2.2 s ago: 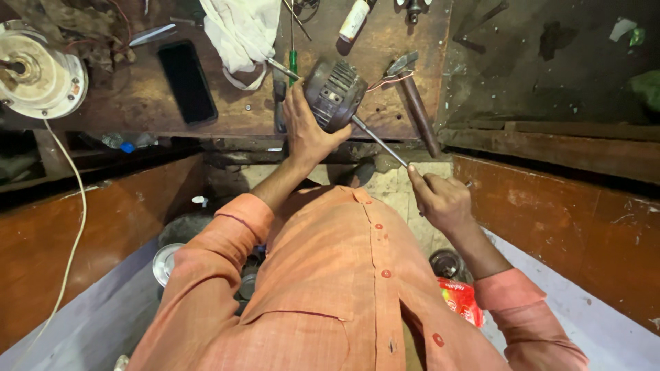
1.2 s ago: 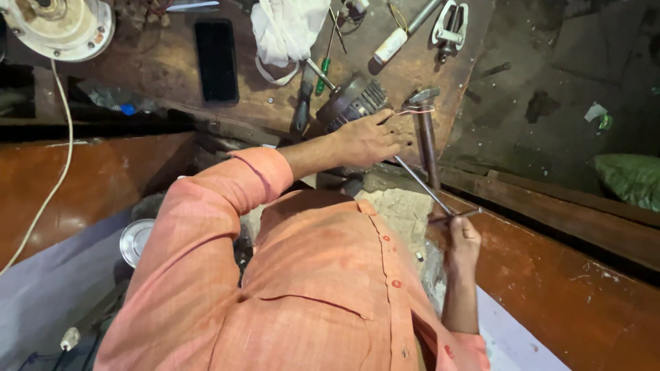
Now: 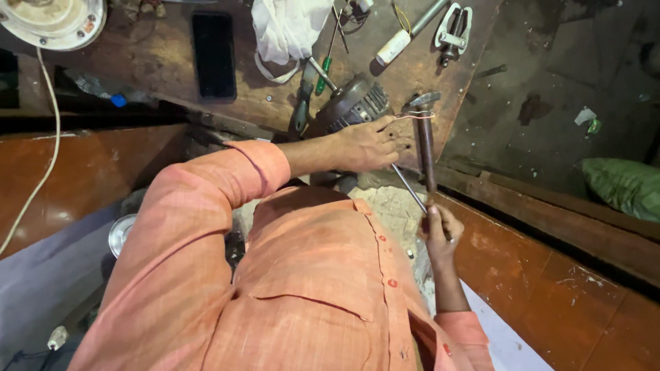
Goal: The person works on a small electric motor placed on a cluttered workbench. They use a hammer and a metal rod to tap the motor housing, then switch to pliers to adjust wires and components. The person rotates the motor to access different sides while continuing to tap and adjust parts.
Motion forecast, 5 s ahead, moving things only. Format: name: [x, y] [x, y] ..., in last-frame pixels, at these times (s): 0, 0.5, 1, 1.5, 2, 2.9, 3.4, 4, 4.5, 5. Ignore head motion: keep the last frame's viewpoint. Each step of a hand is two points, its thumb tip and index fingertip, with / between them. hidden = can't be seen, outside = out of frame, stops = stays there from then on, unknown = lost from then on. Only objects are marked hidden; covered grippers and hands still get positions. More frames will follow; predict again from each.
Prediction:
dark grey electric motor: [354, 106] [354, 106] [357, 99] [357, 94] [360, 94] [349, 85] [333, 75] stops
metal T-handle socket wrench: [406, 185] [399, 186] [398, 182] [393, 170] [386, 164] [371, 154] [361, 164] [356, 161] [356, 155] [351, 160]
left hand: [384, 163]/[391, 153] [388, 156]/[407, 146] [381, 152]/[396, 147] [357, 130]/[335, 59] [358, 126]/[337, 60] [353, 132]/[331, 63] [329, 92]/[303, 60] [328, 90]/[302, 61] stops
right hand: [432, 209]/[427, 209] [426, 212]/[411, 213] [418, 211]/[409, 206] [413, 202]/[418, 191] [406, 206]/[406, 186] [405, 196]/[405, 200] [380, 197]/[383, 184] [377, 196]/[378, 181] [387, 189]/[380, 176] [380, 194]/[373, 187]

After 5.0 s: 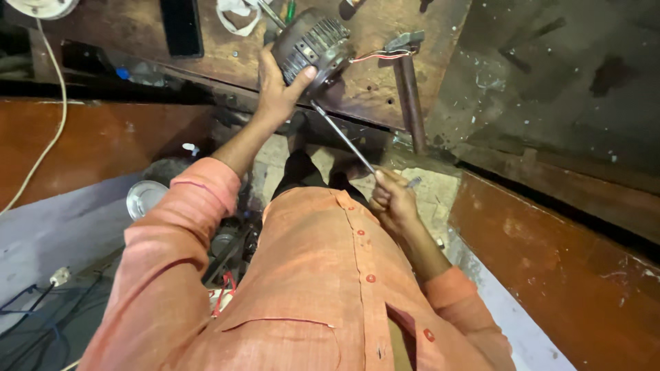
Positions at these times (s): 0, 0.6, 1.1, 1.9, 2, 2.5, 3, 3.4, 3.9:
left hand: [310, 70]/[275, 40] [309, 70]/[276, 43] [310, 71]/[277, 45] [313, 77]/[277, 49] stops
right hand: [378, 175]/[371, 167] [373, 177]/[372, 164] [400, 163]/[382, 149] [388, 174]/[379, 170] [387, 175]/[379, 169] [373, 179]/[373, 165] [384, 171]/[371, 159] [377, 174]/[374, 163] [385, 172]/[380, 168]

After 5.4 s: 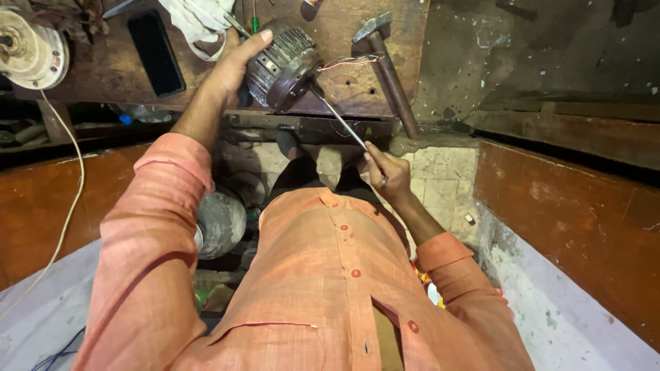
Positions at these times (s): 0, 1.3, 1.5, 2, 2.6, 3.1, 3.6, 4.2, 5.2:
dark grey electric motor: [280, 67] [282, 65] [285, 64] [285, 62] [277, 59] [285, 66] [287, 67] [281, 70] [333, 86]
metal T-handle socket wrench: [342, 122] [350, 126] [343, 128] [342, 123] [337, 120] [353, 112] [350, 106] [354, 111] [392, 107]
left hand: [265, 35]/[246, 19] [264, 34]/[256, 20] [265, 34]/[255, 20] [267, 34]/[252, 24] [263, 34]/[251, 18] [294, 31]/[273, 6] [306, 39]/[285, 11] [304, 45]/[283, 15] [293, 22]/[296, 25]
right hand: [368, 154]/[367, 141] [376, 157]/[372, 150] [367, 162]/[369, 151] [365, 158]/[365, 146] [367, 150]/[361, 151] [379, 151]/[379, 138] [376, 145]/[377, 132] [385, 142]/[383, 131] [405, 148]/[408, 136]

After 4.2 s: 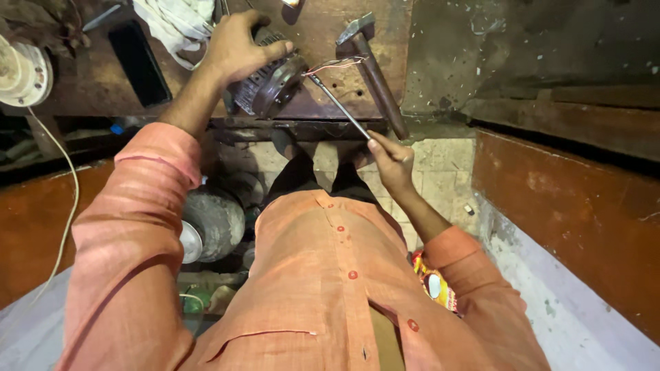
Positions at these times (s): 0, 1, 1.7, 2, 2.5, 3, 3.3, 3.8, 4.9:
dark grey electric motor: [266, 74] [320, 87] [348, 104] [306, 108] [279, 104] [254, 99] [226, 77] [250, 77] [260, 57]
metal T-handle socket wrench: [343, 110] [382, 102] [293, 25] stops
left hand: [288, 47]/[264, 18] [276, 25]/[278, 28] [262, 84]/[267, 83] [234, 152]/[237, 151] [253, 177]/[258, 178] [284, 116]/[280, 113] [265, 119]/[261, 117] [231, 109]/[226, 104] [250, 37]/[229, 10]
right hand: [376, 139]/[373, 129] [396, 144]/[399, 132] [386, 132]/[386, 93] [331, 131]/[336, 121] [259, 82]/[264, 64] [248, 85]/[249, 71] [229, 76]/[224, 56] [245, 74]/[247, 55] [346, 157]/[338, 126]

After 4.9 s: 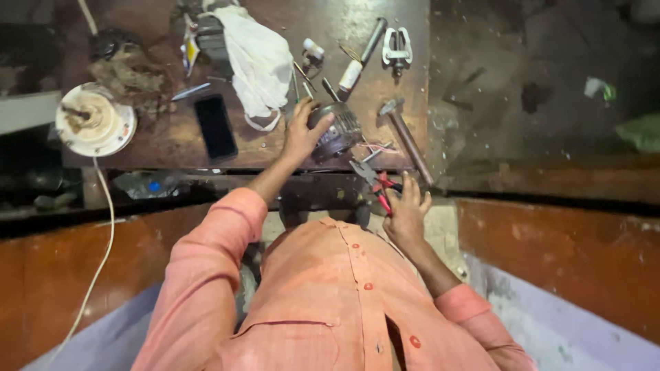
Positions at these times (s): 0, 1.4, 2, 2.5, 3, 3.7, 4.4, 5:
dark grey electric motor: [334, 130] [328, 127] [335, 126] [334, 124] [336, 131] [344, 129] [347, 128] [355, 126]
red-handled pliers: [375, 182] [370, 190] [354, 190] [352, 197] [373, 173] [373, 171] [360, 178] [363, 180]
left hand: [331, 115]/[316, 98] [331, 119]/[310, 105] [336, 118]/[316, 103] [334, 115]/[317, 99] [355, 117]/[337, 97] [358, 117]/[352, 99] [361, 112]/[352, 97] [369, 118]/[364, 100]
right hand: [393, 215]/[388, 187] [381, 220]/[368, 203] [364, 216]/[362, 191] [368, 219]/[359, 215] [383, 207]/[386, 179] [388, 196]/[388, 183] [367, 208]/[376, 184] [370, 208]/[373, 192]

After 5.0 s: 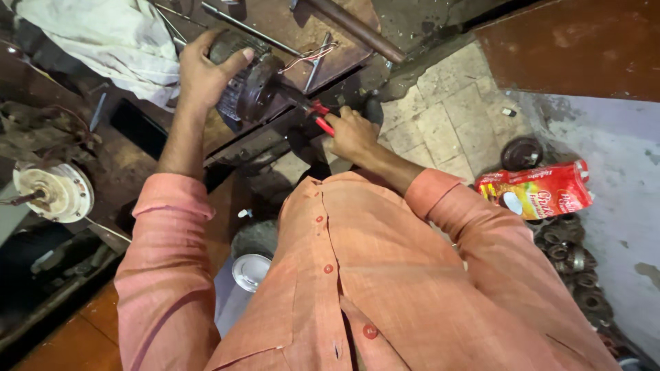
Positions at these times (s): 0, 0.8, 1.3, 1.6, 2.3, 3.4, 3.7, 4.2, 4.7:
dark grey electric motor: [243, 76] [233, 103] [238, 82] [227, 81] [229, 92] [215, 185] [205, 177] [206, 174] [219, 170]
red-handled pliers: [315, 109] [294, 75] [273, 37] stops
wooden-handled hammer: [345, 21] [345, 21] [345, 21] [345, 21] [324, 16] [358, 98] [416, 105] [317, 167] [301, 128]
left hand: [249, 57]/[230, 34] [200, 107]/[207, 111] [251, 90]/[192, 64] [237, 84]/[173, 82] [252, 123]/[178, 81] [195, 201]/[176, 162] [172, 193]/[174, 160] [180, 184]/[169, 160] [198, 178]/[170, 149]
right hand: [333, 142]/[327, 122] [299, 106]/[295, 74] [279, 134]/[287, 108] [284, 118]/[289, 98] [329, 40]/[338, 5] [318, 161]/[302, 128] [352, 174]/[358, 135] [325, 197]/[304, 184] [298, 149]/[275, 125]

